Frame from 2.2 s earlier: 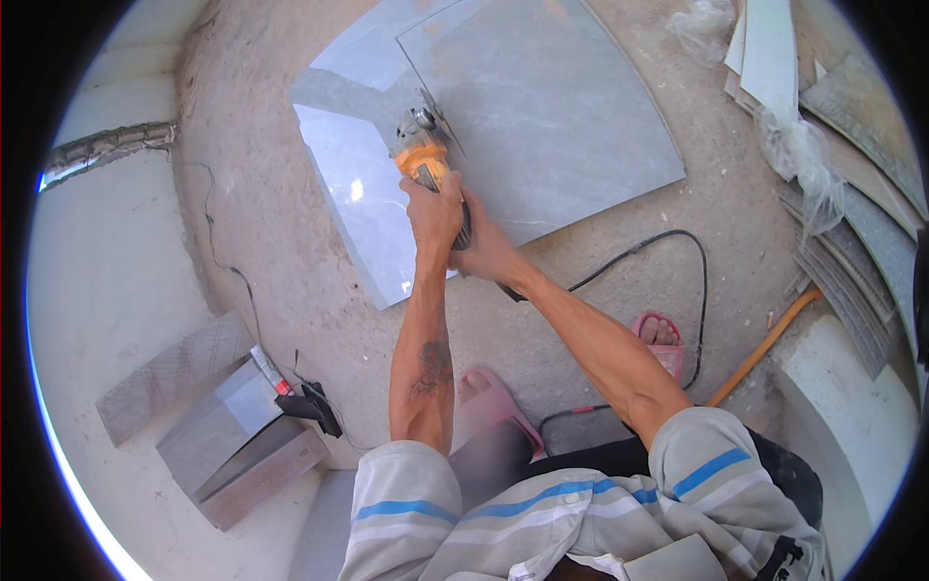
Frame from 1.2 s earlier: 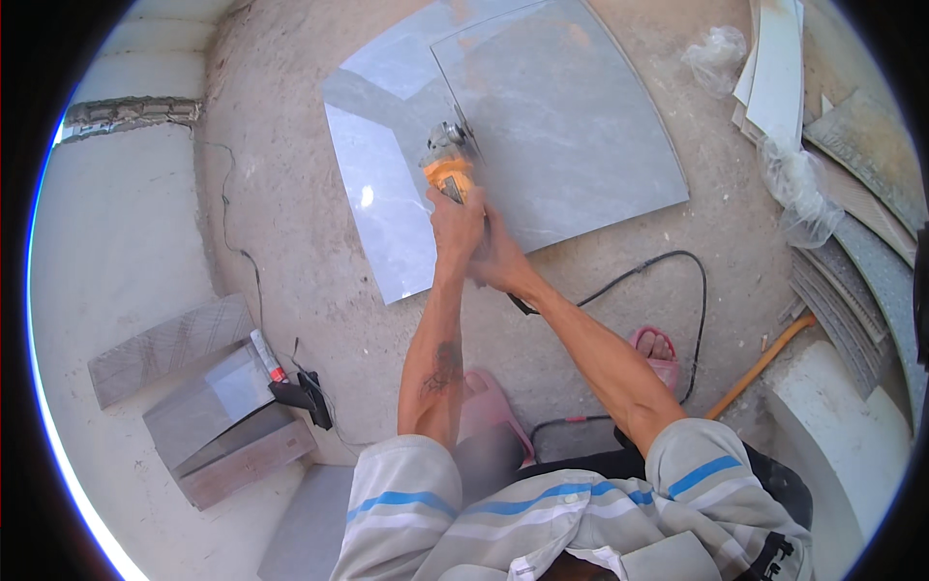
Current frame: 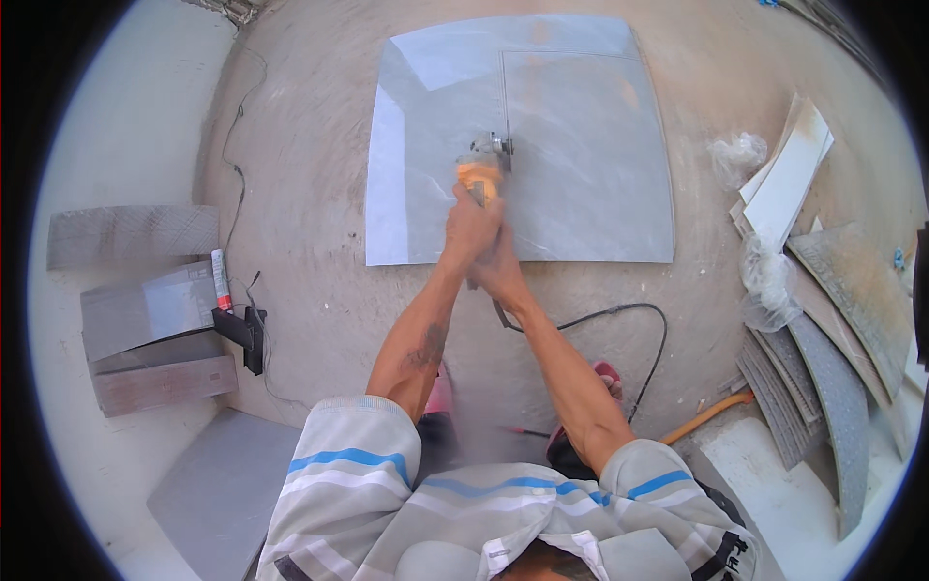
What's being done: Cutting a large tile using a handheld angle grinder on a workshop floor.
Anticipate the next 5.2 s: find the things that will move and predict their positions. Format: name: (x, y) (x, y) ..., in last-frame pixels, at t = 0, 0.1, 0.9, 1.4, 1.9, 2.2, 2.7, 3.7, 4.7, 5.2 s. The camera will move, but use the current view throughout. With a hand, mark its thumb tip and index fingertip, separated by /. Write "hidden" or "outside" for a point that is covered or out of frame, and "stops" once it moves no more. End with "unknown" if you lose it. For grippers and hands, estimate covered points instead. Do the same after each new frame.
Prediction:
orange corded angle grinder: (479, 179) (480, 180) (480, 185) (481, 189) (483, 198) (481, 192) (482, 196) (480, 198) (480, 218) (482, 227)
left hand: (498, 197)/(462, 190) (501, 198)/(464, 192) (501, 204)/(466, 199) (497, 198)/(464, 205) (497, 207)/(467, 218) (498, 203)/(464, 209) (502, 214)/(461, 208) (497, 210)/(462, 215) (499, 232)/(464, 233) (501, 240)/(465, 244)
right hand: (457, 253)/(485, 216) (458, 255)/(489, 216) (455, 266)/(497, 214) (459, 274)/(500, 222) (458, 284)/(500, 229) (456, 274)/(498, 226) (458, 280)/(498, 227) (458, 282)/(498, 229) (460, 305)/(502, 248) (460, 310)/(504, 254)

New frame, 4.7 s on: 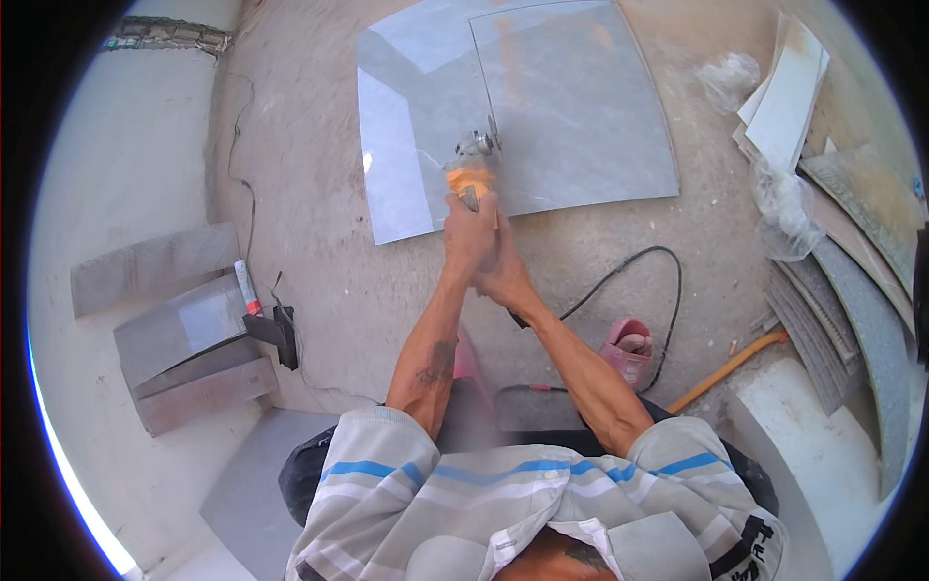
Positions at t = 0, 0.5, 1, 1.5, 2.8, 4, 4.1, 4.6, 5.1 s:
orange corded angle grinder: (470, 182) (474, 190) (475, 199) (476, 208) (480, 241) (487, 266) stops
left hand: (491, 192)/(460, 200) (494, 199)/(463, 210) (496, 212)/(463, 215) (497, 219)/(467, 229) (505, 253)/(474, 249) (510, 278)/(483, 275) stops
right hand: (462, 268)/(498, 207) (463, 274)/(500, 213) (466, 287)/(503, 223) (466, 295)/(505, 232) (471, 323)/(512, 260) (480, 343)/(520, 286) stops

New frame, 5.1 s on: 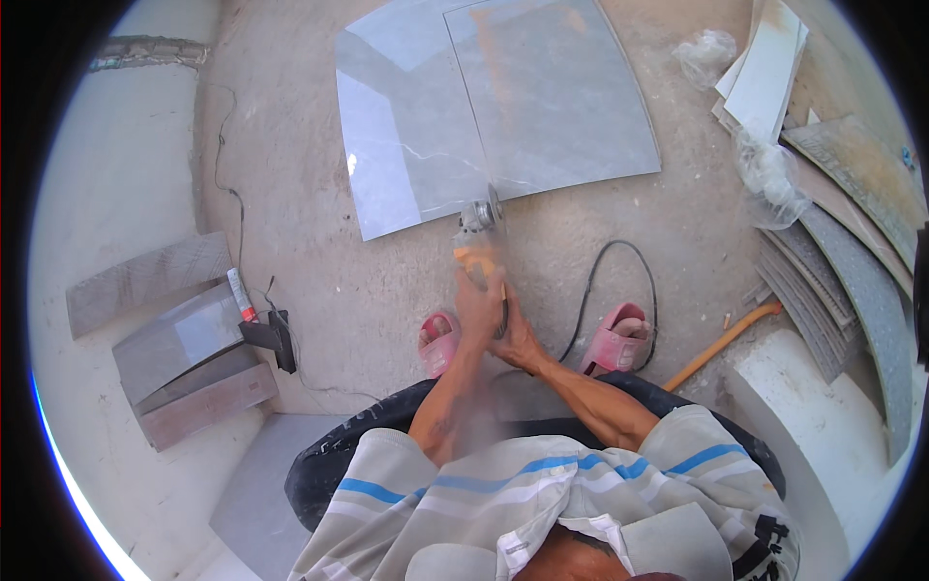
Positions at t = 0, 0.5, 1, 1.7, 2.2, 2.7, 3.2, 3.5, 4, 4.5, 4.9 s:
orange corded angle grinder: (478, 257) (469, 249) (465, 239) (463, 223) (456, 204) (451, 166) (450, 168) (453, 176) (456, 188) (459, 199) (463, 209)
left hand: (499, 268)/(473, 268) (493, 257)/(470, 260) (481, 244)/(464, 250) (478, 228)/(461, 235) (473, 209)/(457, 217) (463, 171)/(448, 185) (472, 176)/(442, 187) (477, 184)/(446, 196) (479, 197)/(449, 205) (483, 209)/(454, 216) (484, 218)/(457, 224)
right hand: (474, 333)/(508, 276) (469, 327)/(504, 267) (467, 317)/(499, 261) (463, 306)/(493, 248) (457, 287)/(488, 229) (446, 248)/(477, 195) (447, 248)/(480, 192) (449, 256)/(483, 197) (451, 268)/(483, 208) (456, 282)/(487, 225) (458, 287)/(488, 231)

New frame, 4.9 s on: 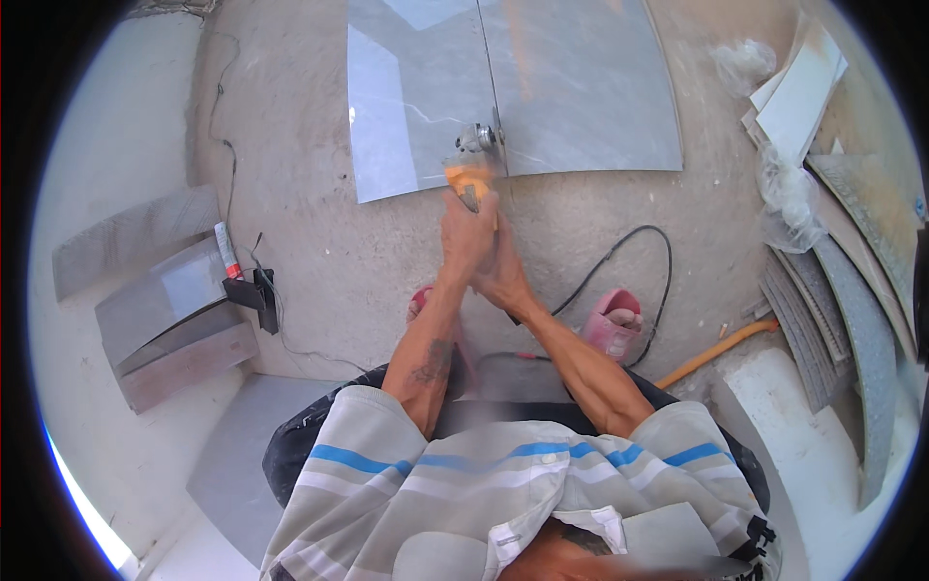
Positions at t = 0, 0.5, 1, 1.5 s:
orange corded angle grinder: (470, 180) (474, 193) (414, 183) (376, 187)
glossy grey rectangular tile piece: (579, 71) (579, 71) (579, 71) (572, 48)
left hand: (492, 192)/(461, 195) (493, 209)/(464, 213) (435, 185)/(422, 187) (379, 179)/(385, 172)
right hand: (456, 261)/(494, 206) (459, 284)/(498, 219) (627, 155)/(618, 165) (631, 102)/(620, 107)

